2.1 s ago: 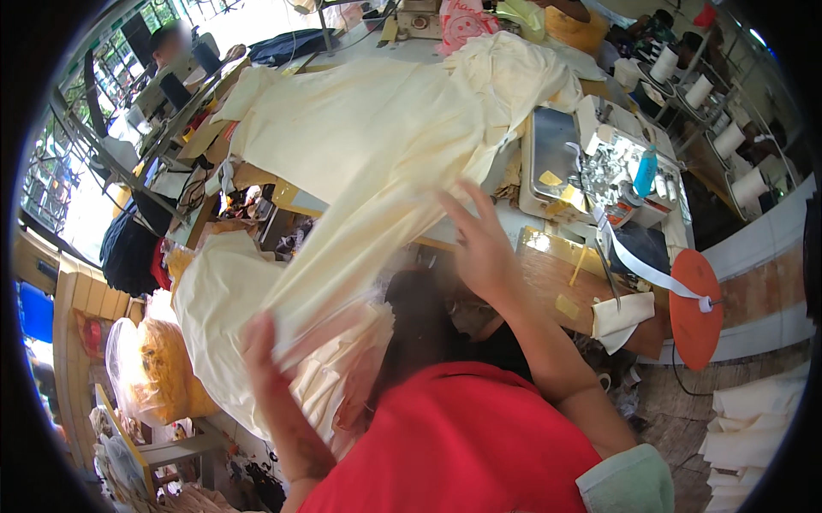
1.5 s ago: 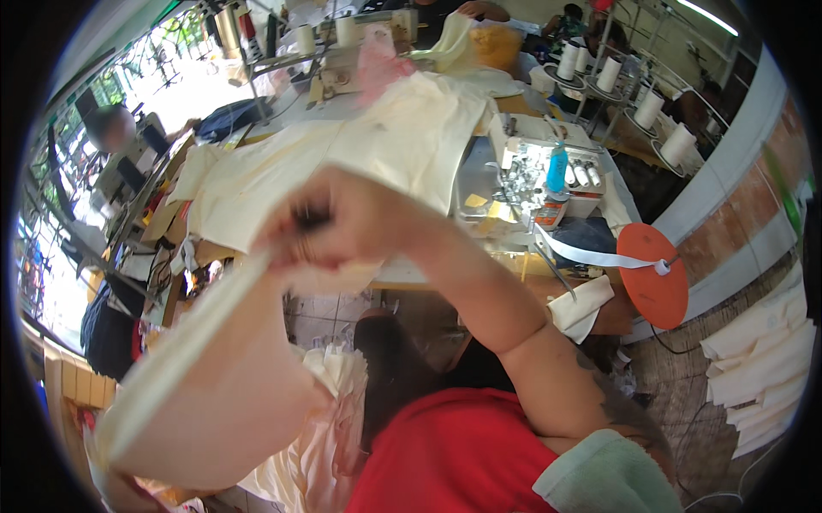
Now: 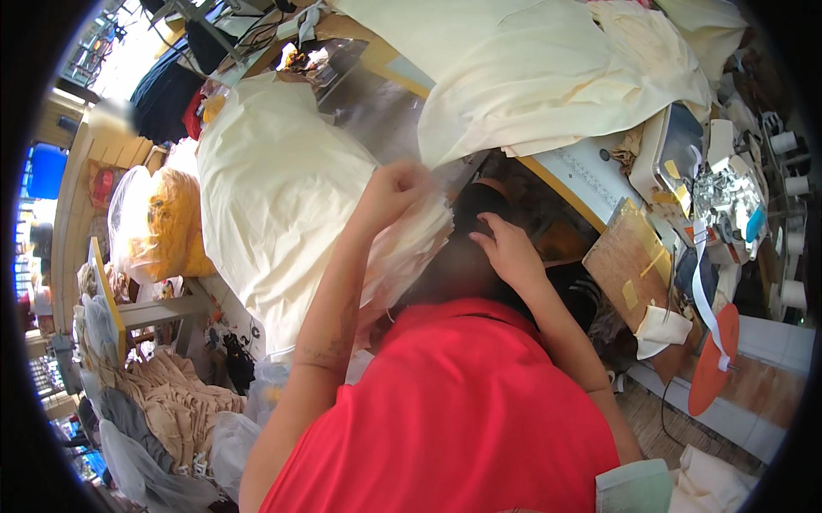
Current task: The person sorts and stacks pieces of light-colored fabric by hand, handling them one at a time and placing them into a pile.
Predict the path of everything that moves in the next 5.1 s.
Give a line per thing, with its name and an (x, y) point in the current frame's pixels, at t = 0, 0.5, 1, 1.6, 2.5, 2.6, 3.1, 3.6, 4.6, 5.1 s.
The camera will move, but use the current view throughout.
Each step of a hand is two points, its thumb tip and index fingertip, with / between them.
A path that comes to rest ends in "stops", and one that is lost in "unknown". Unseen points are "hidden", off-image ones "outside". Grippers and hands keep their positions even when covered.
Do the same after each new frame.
black thread snips: (484, 228) (501, 218) (523, 206) hidden hidden outside (459, 171) (499, 210) (511, 247) (540, 184)
cream fabric piece: (539, 83) (539, 83) (538, 87) (520, 73) (271, 86) (227, 68) (273, 227) (270, 143) stops
cream fabric piece: hidden hidden hidden hidden hidden hidden (542, 78) (542, 78) (547, 89) (411, 153)
left hand: (427, 188)/(426, 183) (423, 219)/(436, 191) (407, 166)/(392, 170) (353, 185)/(359, 176) (82, 178)/(84, 155) (49, 233)/(46, 210) (224, 354)/(234, 346) (434, 182)/(431, 174) (453, 139)/(442, 134) (172, 270)/(193, 255)
right hand: (474, 235)/(483, 218) (429, 208)/(441, 207) (512, 203)/(529, 192) (489, 44)/(486, 31) outside outside (437, 175)/(443, 169) (488, 216)/(498, 202) (500, 243)/(512, 237) (522, 172)/(537, 135)

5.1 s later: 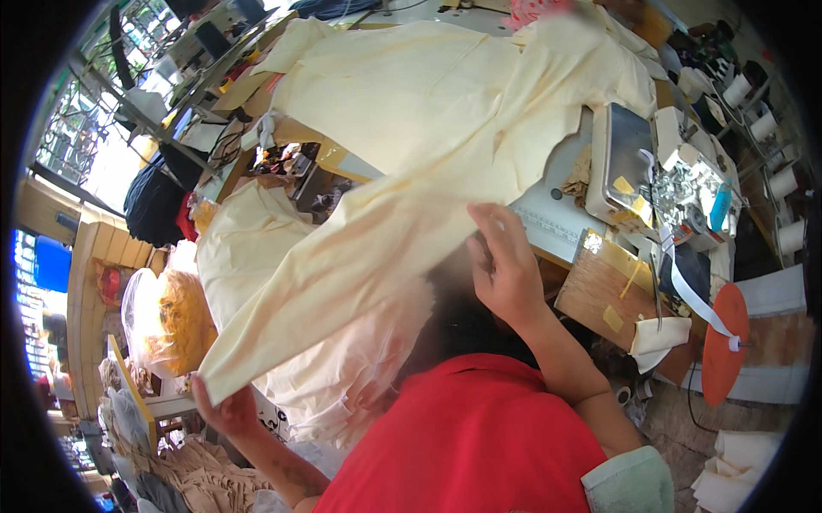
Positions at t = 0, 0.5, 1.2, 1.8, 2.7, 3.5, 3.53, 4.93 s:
black thread snips: (485, 254) (450, 222) (562, 162) (332, 83) (461, 300) (420, 283) (427, 283) (534, 103)
cream fabric piece: (372, 250) (355, 295) (301, 320) (147, 273) (288, 301) stops
cream fabric piece: hidden hidden hidden hidden (470, 162) (470, 162) (470, 162) (322, 265)
left hand: (194, 373)/(210, 360) (223, 372)/(231, 376) (153, 398)/(157, 383) (80, 375)/(72, 359) (395, 268)/(399, 269) (397, 296)/(389, 294) (398, 294)/(388, 290) (118, 381)/(81, 376)
right hand: (467, 248)/(472, 210) (436, 220)/(443, 219) (463, 182)/(457, 179) (273, 107)/(270, 117) (457, 305)/(462, 292) (423, 292)/(435, 292) (429, 293)/(441, 292) (520, 119)/(506, 94)

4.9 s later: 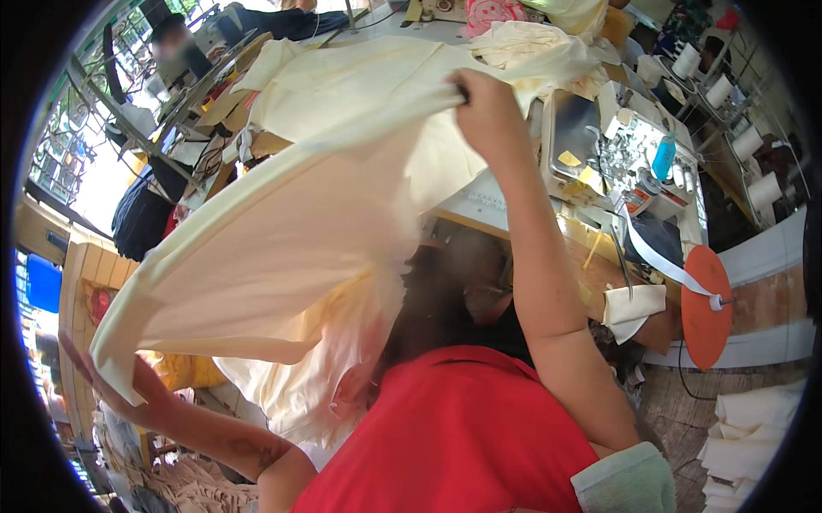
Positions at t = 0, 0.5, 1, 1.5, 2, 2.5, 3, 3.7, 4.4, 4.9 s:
black thread snips: (461, 92) (325, 108) (357, 239) (426, 283) (435, 279) (446, 275) (501, 193) (430, 198) (325, 201) (425, 278)
cream fabric piece: (283, 237) (238, 241) (223, 299) (262, 301) (262, 301) (262, 301) (262, 301) (262, 301) (262, 301) hidden
cream fabric piece: hidden hidden (436, 160) (436, 160) (436, 160) (436, 160) (432, 212) (267, 283) (195, 275) (262, 298)
left hand: (107, 352)/(73, 342) (95, 297)/(99, 278) (210, 432)/(202, 419) (338, 281)/(336, 269) (357, 278)/(357, 281) (389, 252)/(373, 225) (349, 303)/(357, 300) (153, 387)/(156, 362) (134, 405)/(142, 390) (297, 304)/(294, 296)
right hand: (451, 108)/(437, 89) (278, 74)/(279, 77) (355, 252)/(326, 248) (416, 290)/(425, 277) (375, 277)/(386, 274) (442, 276)/(453, 271) (504, 196)/(499, 174) (415, 216)/(411, 199) (303, 215)/(284, 210) (411, 281)/(422, 274)

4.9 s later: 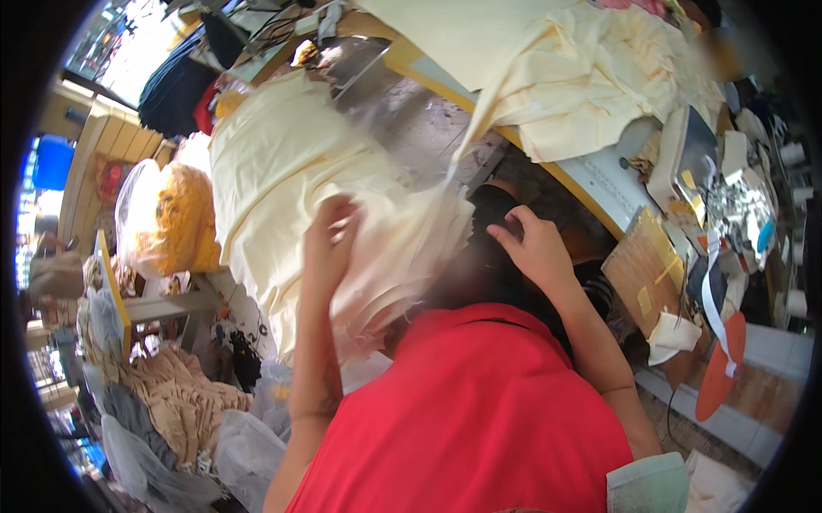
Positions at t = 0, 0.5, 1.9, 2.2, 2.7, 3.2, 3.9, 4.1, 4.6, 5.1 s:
black thread snips: (512, 228) (468, 193) (669, 145) outside (460, 212) (499, 230) (497, 214) (542, 229) (622, 166) (718, 137)
cream fabric piece: (565, 90) (565, 90) (377, 178) (297, 87) (301, 210) (304, 196) stops
cream fabric piece: hidden hidden hidden hidden (566, 92) (566, 92) (566, 92) (566, 92) (492, 141) (359, 205)
left hand: (356, 212)/(351, 201) (432, 180)/(438, 192) (143, 289)/(133, 251) (90, 138)/(109, 112) (247, 332)/(251, 343) (439, 185)/(433, 185) (435, 197)/(423, 189) (496, 191)/(470, 135) (284, 243)/(270, 204) (172, 276)/(143, 269)
right hand: (497, 227)/(509, 222) (467, 196)/(478, 196) (629, 137)/(619, 111) outside (454, 214)/(444, 203) (493, 235)/(503, 223) (495, 217)/(503, 215) (528, 227)/(541, 222) (622, 164)/(638, 108) (675, 116)/(674, 107)

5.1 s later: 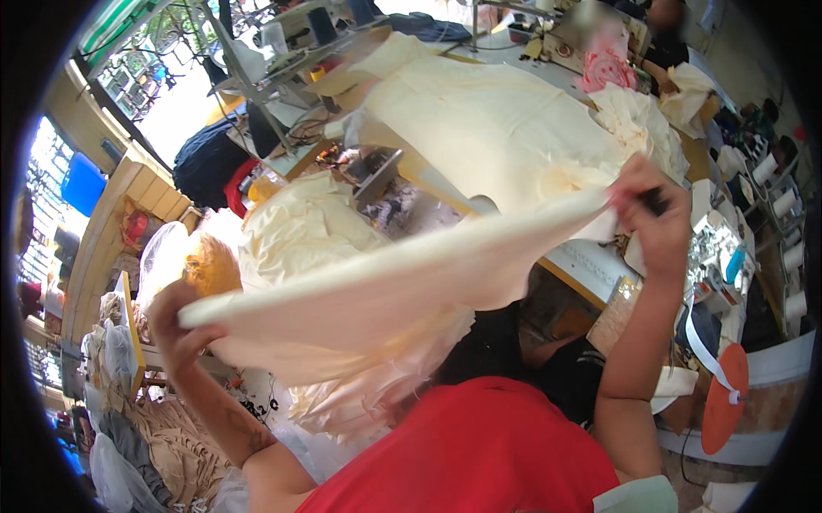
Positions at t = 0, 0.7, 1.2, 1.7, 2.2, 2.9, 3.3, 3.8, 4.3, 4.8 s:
black thread snips: (652, 201) (473, 251) (513, 305) (538, 282) (565, 255) (658, 129) (530, 71) (490, 305) (482, 280) (467, 268)
cream fabric piece: (385, 289) (296, 251) (331, 284) (331, 284) (331, 284) (331, 284) (331, 284) hidden hidden hidden
cream fabric piece: hidden (535, 206) (535, 206) (535, 206) (550, 206) (466, 210) (287, 118) (345, 293) (334, 274) (334, 274)
left hand: (221, 326)/(193, 314) (242, 391)/(227, 377) (446, 278)/(444, 267) (466, 302)/(462, 304) (506, 249)/(512, 252) (207, 238)/(198, 178) (79, 238)/(64, 233) (296, 376)/(289, 354) (450, 251)/(457, 260) (449, 266)/(446, 274)
right hand: (614, 197)/(614, 190) (447, 254)/(445, 254) (500, 309)/(513, 296) (477, 300)/(488, 302) (555, 251)/(569, 241) (629, 115)/(617, 107) (476, 66)/(478, 53) (474, 306)/(477, 299) (482, 287)/(492, 283) (470, 277)/(478, 276)

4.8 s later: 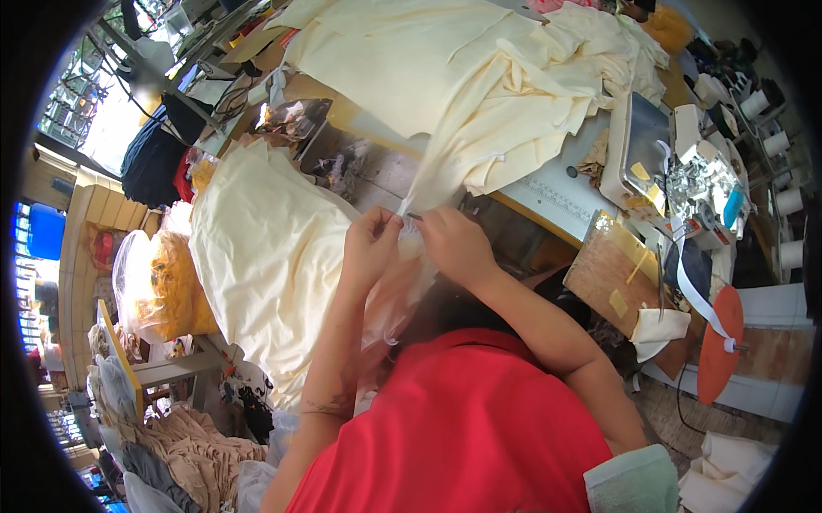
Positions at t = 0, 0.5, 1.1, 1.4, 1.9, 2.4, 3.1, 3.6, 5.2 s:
black thread snips: (417, 218) (451, 211) (512, 162) (527, 104) (405, 55) (466, 234) (419, 237) hidden (509, 139)
cream fabric piece: (501, 122) (501, 122) (392, 180) (270, 232) (160, 237) (268, 273) stops
cream fabric piece: hidden hidden hidden hidden hidden (502, 131) (502, 131) (502, 131) (317, 227)
left hand: (397, 218)/(396, 227) (399, 216)/(390, 212) (208, 270)/(223, 243) (127, 309)/(99, 303) (82, 383)/(79, 364) (263, 299)/(258, 296) (391, 229)/(394, 233) (395, 227)/(393, 229) (171, 344)/(177, 337)
right hand: (421, 228)/(431, 225) (448, 218)/(462, 218) (505, 168)/(511, 123) (507, 116)/(481, 97) (343, 87)/(334, 81) (446, 240)/(447, 222) (420, 242)/(429, 238) (436, 247)/(449, 247) (489, 160)/(489, 132)

